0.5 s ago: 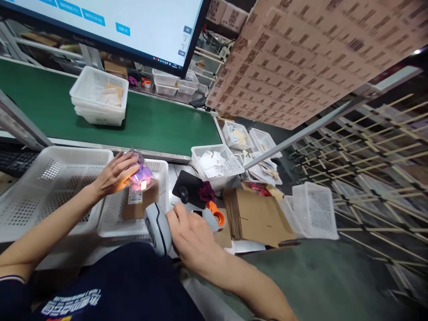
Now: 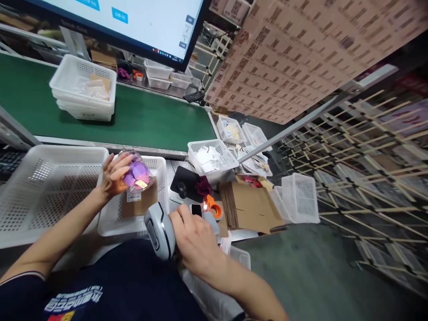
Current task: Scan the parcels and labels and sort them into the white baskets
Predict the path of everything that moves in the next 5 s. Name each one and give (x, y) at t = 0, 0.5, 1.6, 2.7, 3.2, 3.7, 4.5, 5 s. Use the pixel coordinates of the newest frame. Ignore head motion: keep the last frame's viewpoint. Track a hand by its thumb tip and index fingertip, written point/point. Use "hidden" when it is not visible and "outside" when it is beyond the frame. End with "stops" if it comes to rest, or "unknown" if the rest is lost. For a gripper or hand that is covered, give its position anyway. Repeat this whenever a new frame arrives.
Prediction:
gray handheld barcode scanner: (160, 231) (160, 233) (151, 232) (161, 232) (166, 219) (170, 208) (158, 209) (153, 216)
purple item in clear bag: (136, 172) hidden (118, 177) (139, 186) (137, 187) (136, 188) (142, 178) (146, 178)
right hand: (191, 244)/(173, 228) (169, 241)/(166, 230) (152, 242)/(158, 230) (163, 240)/(160, 228) unknown

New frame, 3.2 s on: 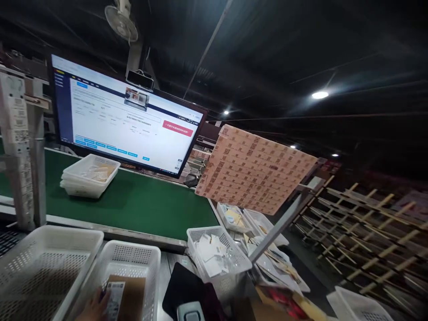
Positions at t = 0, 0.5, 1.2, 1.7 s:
purple item in clear bag: (116, 293) (112, 296) (128, 275) (133, 275)
left hand: (105, 320)/(110, 296) (107, 302)/(110, 280) (128, 289)/(130, 262) (140, 286)/(126, 266)

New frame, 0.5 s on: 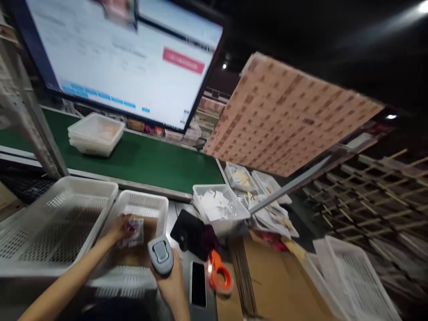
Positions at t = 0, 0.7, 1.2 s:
gray handheld barcode scanner: (160, 255) (147, 254) (140, 261)
purple item in clear bag: (133, 227) (141, 216) (143, 216)
left hand: (129, 231)/(130, 217) (142, 225)/(142, 207) (150, 223)/(137, 209)
right hand: (151, 265)/(156, 254) (146, 273)/(151, 257) (141, 281)/(147, 264)

